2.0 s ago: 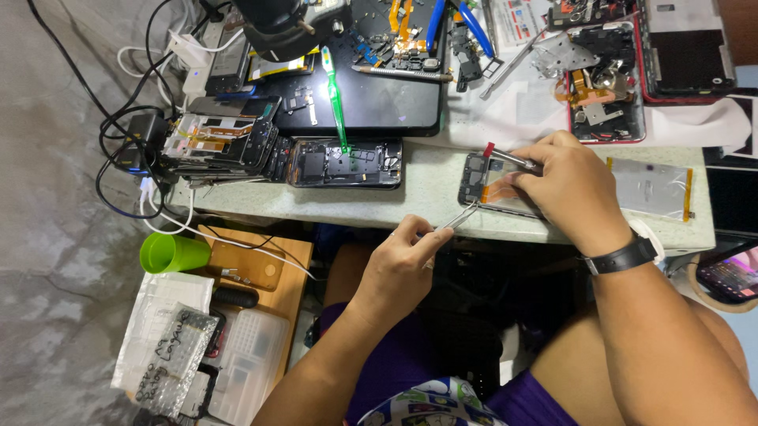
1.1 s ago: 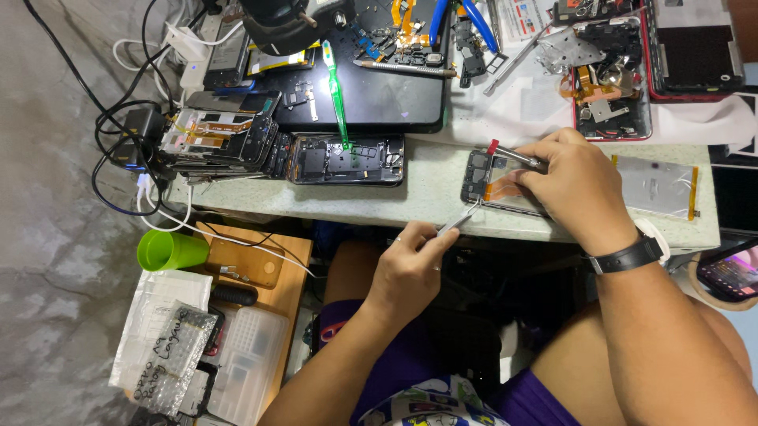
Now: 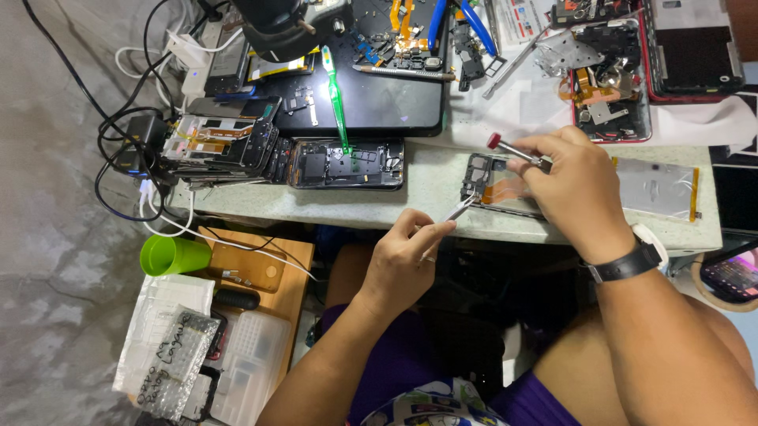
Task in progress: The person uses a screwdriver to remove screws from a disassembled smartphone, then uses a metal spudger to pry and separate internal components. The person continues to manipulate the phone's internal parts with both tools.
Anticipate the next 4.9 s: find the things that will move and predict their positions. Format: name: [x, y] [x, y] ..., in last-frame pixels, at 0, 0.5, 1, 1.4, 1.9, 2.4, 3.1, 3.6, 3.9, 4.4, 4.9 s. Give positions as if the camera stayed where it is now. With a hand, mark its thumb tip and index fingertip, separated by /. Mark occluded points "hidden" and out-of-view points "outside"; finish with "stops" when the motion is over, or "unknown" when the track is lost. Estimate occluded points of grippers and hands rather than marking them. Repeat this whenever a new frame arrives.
silver curved tweezers: [450, 217] [450, 218] [430, 105] [440, 92] [420, 96] stops
red-capped precision screwdriver: [532, 159] [509, 164] [593, 106] [595, 113] [539, 179] [541, 140] [550, 117] [495, 171] [423, 187] [421, 183] [421, 180]
small black speaker module: [476, 175] [476, 179] [535, 113] [544, 104] [493, 138] [481, 136] [407, 117] stops
left hand: [440, 239]/[453, 224] [440, 241]/[454, 225] [412, 108]/[421, 99] [420, 98]/[435, 89] [470, 146]/[479, 127] [466, 150]/[468, 124] [396, 110]/[403, 94] [465, 184]/[476, 163] [411, 204]/[415, 196] [418, 196]/[416, 191] [431, 205]/[437, 200]
right hand: [511, 163]/[517, 143] [478, 177]/[487, 159] [545, 121]/[562, 79] [545, 121]/[560, 107] [525, 161]/[512, 141] [509, 145]/[503, 134] [545, 123]/[532, 110] [493, 179]/[482, 156] [511, 177]/[501, 161] [491, 205]/[483, 190] [495, 197]/[486, 186]

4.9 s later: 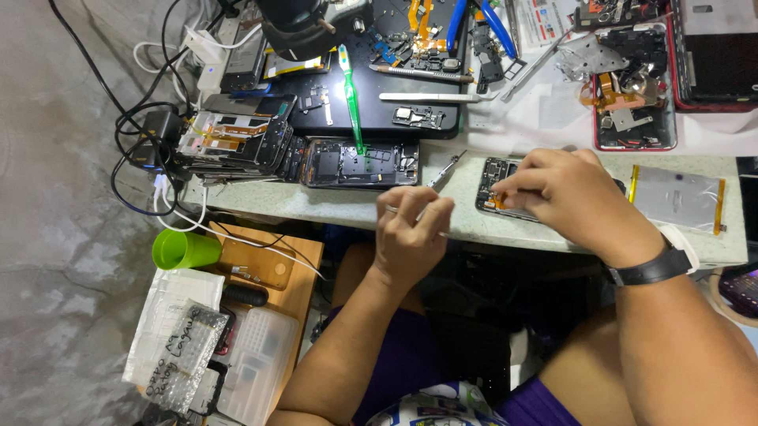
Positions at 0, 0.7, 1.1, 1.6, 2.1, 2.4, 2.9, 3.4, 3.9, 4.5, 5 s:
opened smartphone with orange flex cables: [529, 195] [548, 197] [545, 193] [542, 191] [537, 190] [539, 194] [547, 205] [545, 208] stops
left hand: [442, 207]/[448, 203] [485, 209]/[483, 194] [483, 183]/[489, 159] [485, 184]/[490, 158] [486, 185]/[491, 164] [491, 188]/[493, 166] [493, 190]/[496, 172] [491, 187]/[493, 178] [493, 209]/[512, 174] [484, 194]/[494, 164] [467, 189]/[484, 161]
right hand: [508, 201]/[499, 189] [519, 208]/[536, 158] [520, 208]/[534, 158] [520, 210]/[532, 162] [521, 211]/[535, 163] [521, 211]/[532, 168] [530, 188]/[540, 174] [530, 188]/[536, 186] [528, 195]/[536, 179] [527, 197]/[539, 181] [528, 197]/[547, 181]

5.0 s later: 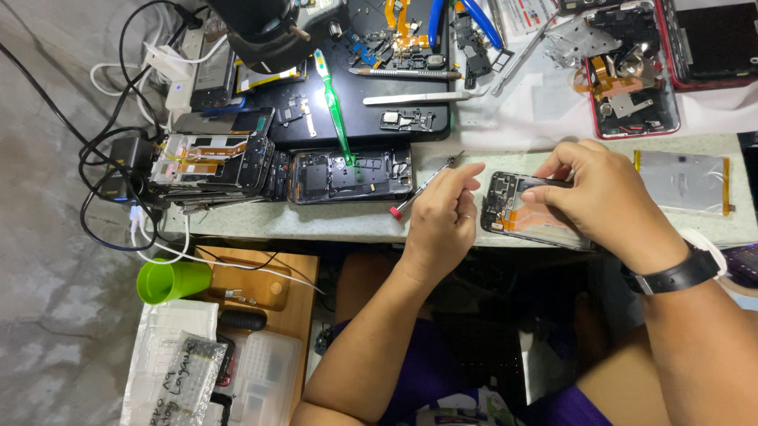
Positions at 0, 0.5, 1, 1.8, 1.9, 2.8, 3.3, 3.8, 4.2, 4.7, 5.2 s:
left hand: [463, 193]/[480, 163] [472, 213]/[497, 199] [463, 209]/[485, 196] [469, 214]/[487, 213] [463, 211]/[480, 205] [467, 191]/[471, 184] [467, 192]/[469, 189] [466, 193]/[467, 191] [468, 195]/[465, 194] [474, 200]/[477, 198] [420, 210]/[413, 197]
right hand: [528, 196]/[545, 177] [526, 195]/[545, 177] [528, 195]/[541, 179] [528, 196]/[538, 180] [528, 196]/[538, 180] [526, 192]/[536, 181] [525, 193]/[536, 179] [524, 194]/[539, 175] [524, 194]/[540, 175] [519, 185]/[533, 167] [519, 196]/[529, 175]

